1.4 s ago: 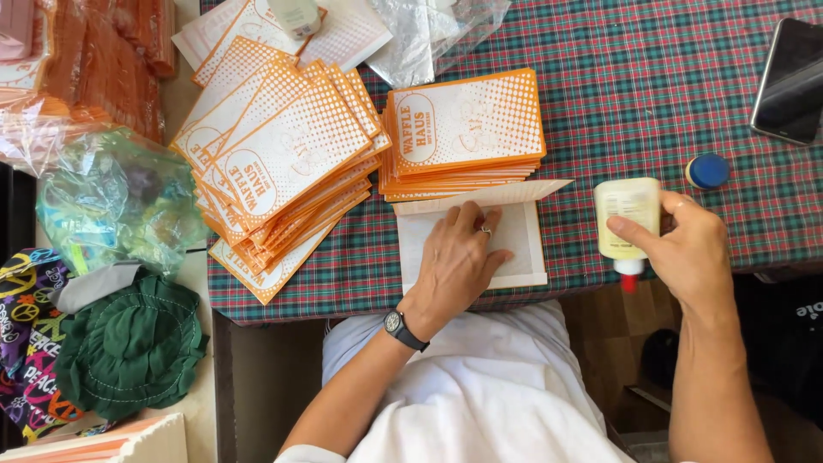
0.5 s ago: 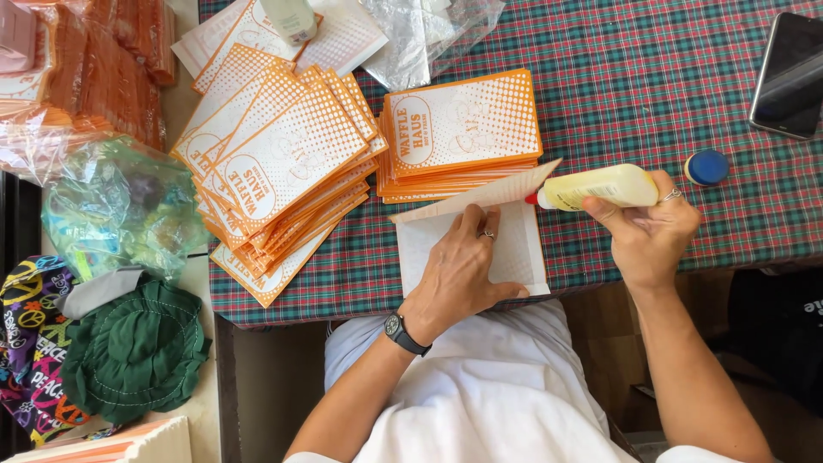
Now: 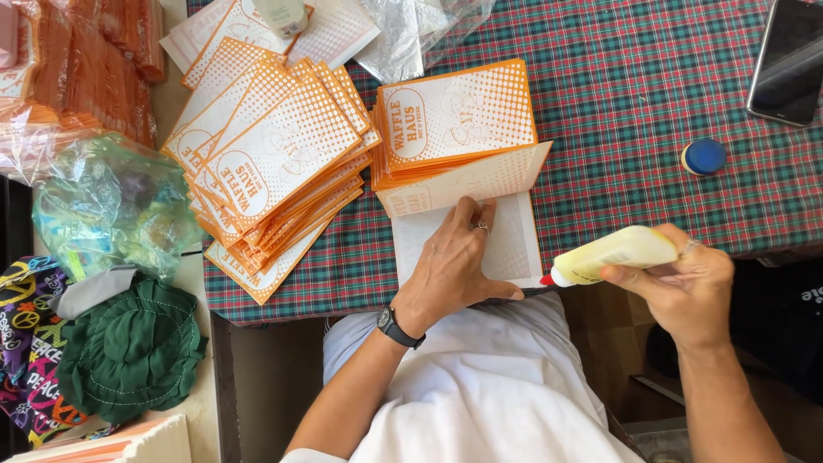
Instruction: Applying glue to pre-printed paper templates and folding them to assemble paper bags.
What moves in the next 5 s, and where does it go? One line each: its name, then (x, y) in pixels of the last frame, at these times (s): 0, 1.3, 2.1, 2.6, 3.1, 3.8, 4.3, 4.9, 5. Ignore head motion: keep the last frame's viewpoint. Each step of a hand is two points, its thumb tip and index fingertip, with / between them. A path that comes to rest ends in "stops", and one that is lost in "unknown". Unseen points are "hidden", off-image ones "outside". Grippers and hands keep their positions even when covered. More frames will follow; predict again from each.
glue bottle with red tip: (613, 255) (489, 266) (611, 202) stops
orange and white paper bag: (465, 221) (456, 206) (464, 240) (464, 241) (464, 242) (461, 244) stops
left hand: (518, 301)/(492, 215) (464, 199)/(494, 237) (453, 300)/(444, 297) (422, 285)/(431, 275) (423, 287)/(429, 276) (505, 253)/(504, 209) (420, 237)/(409, 198) (374, 252)/(366, 216) (473, 280)/(449, 229)
right hand: (603, 272)/(623, 252) (474, 288)/(491, 255) (590, 216)/(595, 229) (530, 272)/(519, 273) (530, 277)/(523, 267) (530, 282)/(513, 206) (529, 281)/(513, 203) (534, 289)/(513, 208) (530, 290)/(514, 211)

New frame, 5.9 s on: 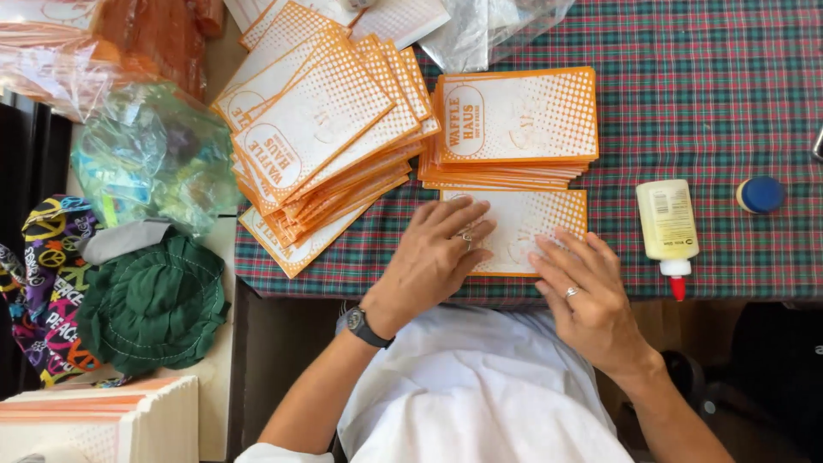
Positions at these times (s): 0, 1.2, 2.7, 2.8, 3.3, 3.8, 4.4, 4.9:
glue bottle with red tip: (667, 225) (665, 222) (670, 275) (690, 273) (644, 279) (603, 277) (529, 273) (672, 232)
orange and white paper bag: (513, 233) (514, 228) (507, 226) (507, 228) (509, 206) (513, 204) (514, 198) (512, 209)
left hand: (495, 255)/(484, 242) (550, 229)/(545, 194) (550, 296)/(552, 194) (550, 287)/(549, 197) (536, 266)/(545, 193) (537, 216)/(524, 226) (537, 211)/(537, 217) (542, 231)/(541, 214)
right hand: (535, 281)/(526, 258) (655, 225)/(710, 190) (654, 292)/(684, 277) (682, 286)/(716, 274) (630, 290)/(663, 278) (581, 287)/(612, 262) (508, 282)/(531, 261) (689, 241)/(724, 202)

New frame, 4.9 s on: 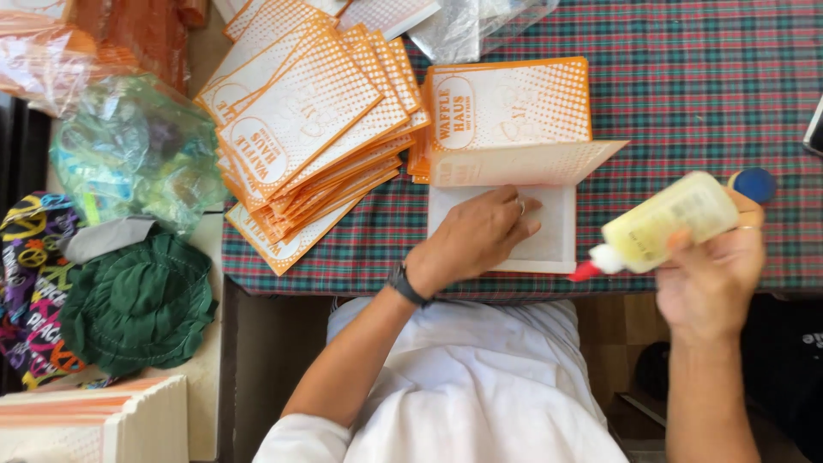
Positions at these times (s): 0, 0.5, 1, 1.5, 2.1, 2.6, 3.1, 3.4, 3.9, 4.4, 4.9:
orange and white paper bag: (505, 203) (517, 226) (508, 227) (506, 226) (504, 229) (501, 230) (513, 209) (471, 261) (334, 109) stops
orange and white paper bag: (509, 105) (509, 105) (509, 105) (509, 105) (509, 105) (509, 105) (509, 105) (508, 122) (495, 233) (500, 233) (500, 227)
left hand: (535, 225)/(534, 208) (475, 288)/(471, 288) (462, 266)/(468, 261) (463, 270)/(468, 264) (524, 253)/(486, 264) (439, 218)/(425, 186) (526, 321)/(527, 228) (432, 254)/(459, 229) (440, 191)/(434, 164) (482, 217)/(476, 212) (546, 258)/(561, 241)
right hand: (681, 235)/(716, 194) (676, 208)/(692, 204) (565, 267)/(556, 270) (563, 269)/(557, 267) (569, 275)/(564, 196) (569, 277)/(565, 194) (552, 172)/(564, 157) (551, 169)/(530, 144) (558, 267)/(550, 231) (590, 254)/(559, 267) (621, 221)/(586, 198)

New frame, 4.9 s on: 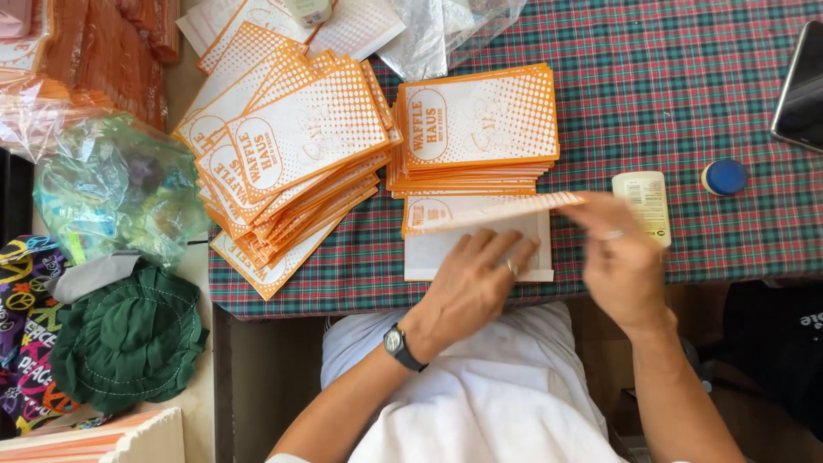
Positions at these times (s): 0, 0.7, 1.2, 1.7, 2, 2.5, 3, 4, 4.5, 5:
glue bottle with red tip: (643, 210) (630, 210) (614, 191) (623, 267) (630, 266) (534, 275) (533, 253) (625, 215) stops
orange and white paper bag: (478, 235) (473, 225) (475, 227) (473, 231) (472, 229) (475, 207) (473, 198) (469, 245) stops
left hand: (524, 263)/(537, 245) (528, 265)/(510, 195) (529, 296)/(514, 196) (528, 301)/(511, 198) (520, 277)/(509, 200) (508, 230)/(494, 227) (500, 219)/(508, 213) (456, 289)/(467, 275) (459, 287)/(458, 281) (430, 296)/(434, 283)
right hand: (596, 221)/(558, 201) (626, 226)/(656, 203) (603, 202)/(635, 191) (618, 282)/(643, 257) (626, 281)/(656, 265) (528, 288)/(553, 272) (530, 270)/(552, 237) (535, 287)/(528, 279) (529, 281)/(522, 275) (549, 276)/(529, 215)

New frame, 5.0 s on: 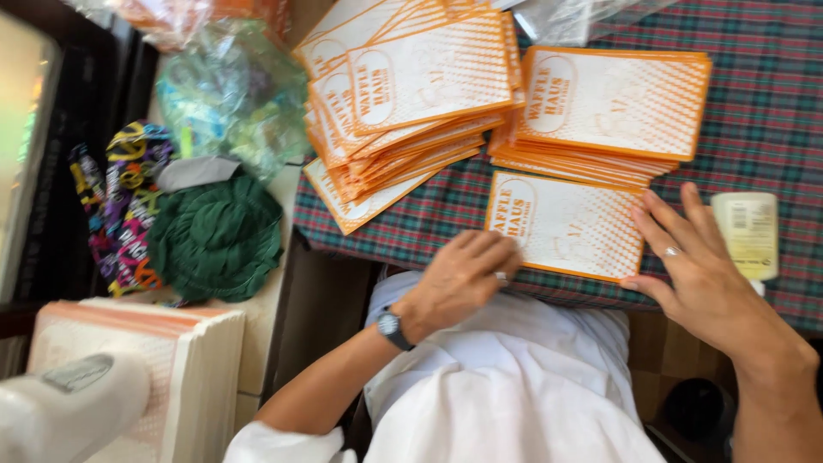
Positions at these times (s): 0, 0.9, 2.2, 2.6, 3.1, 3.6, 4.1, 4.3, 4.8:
glue bottle with red tip: (747, 238) (747, 238) (747, 238) (747, 238) (747, 238) (808, 224) (761, 221) (769, 220) (769, 220)
orange and white paper bag: (566, 228) (563, 230) (408, 59) stops
orange and white paper bag: (612, 104) (612, 104) (572, 227) (579, 229) (569, 227) (569, 197) (567, 192) (565, 196) (563, 221)
left hand: (513, 270)/(520, 258) (499, 198)/(497, 173) (562, 254)/(562, 215) (568, 212)/(559, 209) (634, 263)/(638, 242) (619, 264)/(635, 191) (626, 247)/(634, 189) (615, 237)/(659, 204) (627, 288)/(650, 217)
right hand: (636, 282)/(638, 213) (628, 289)/(640, 202) (674, 259)/(665, 221) (699, 257)/(665, 261) (755, 228)/(722, 212) (795, 237)/outside (786, 209)/(808, 184) (757, 229)/(775, 221) (651, 290)/(649, 288)

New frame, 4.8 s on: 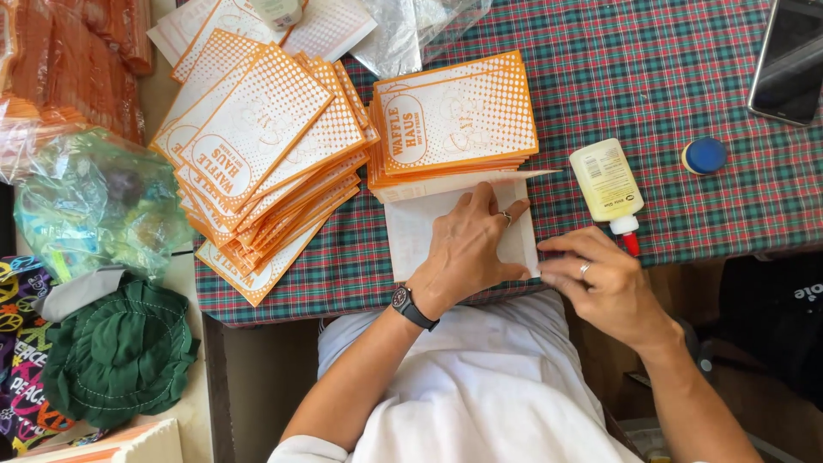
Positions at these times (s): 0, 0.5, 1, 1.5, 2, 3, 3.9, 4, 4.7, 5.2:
glue bottle with red tip: (608, 185) (608, 185) (622, 182) (602, 201) (601, 204) (600, 253) (543, 222) (607, 191) (608, 198) (608, 198)
orange and white paper bag: (462, 226) (463, 231) (461, 218) (463, 225) (462, 219) (458, 199) (460, 193) (462, 222) (460, 230) (458, 229)
left hand: (524, 274)/(523, 205) (524, 285)/(521, 205) (519, 257)/(496, 207) (519, 278)/(505, 185) (515, 299)/(505, 181) (490, 267)/(497, 196) (493, 209)/(499, 212) (508, 238)/(504, 212) (434, 279)/(440, 275) (431, 280)/(439, 271)
right hand: (541, 271)/(537, 270) (535, 288)/(539, 253) (619, 206)/(635, 175) (587, 216)/(612, 193) (587, 215)/(612, 196) (588, 268)/(615, 246) (543, 243)/(566, 190) (619, 194)/(647, 172) (527, 260)/(512, 267) (523, 263)/(517, 264)

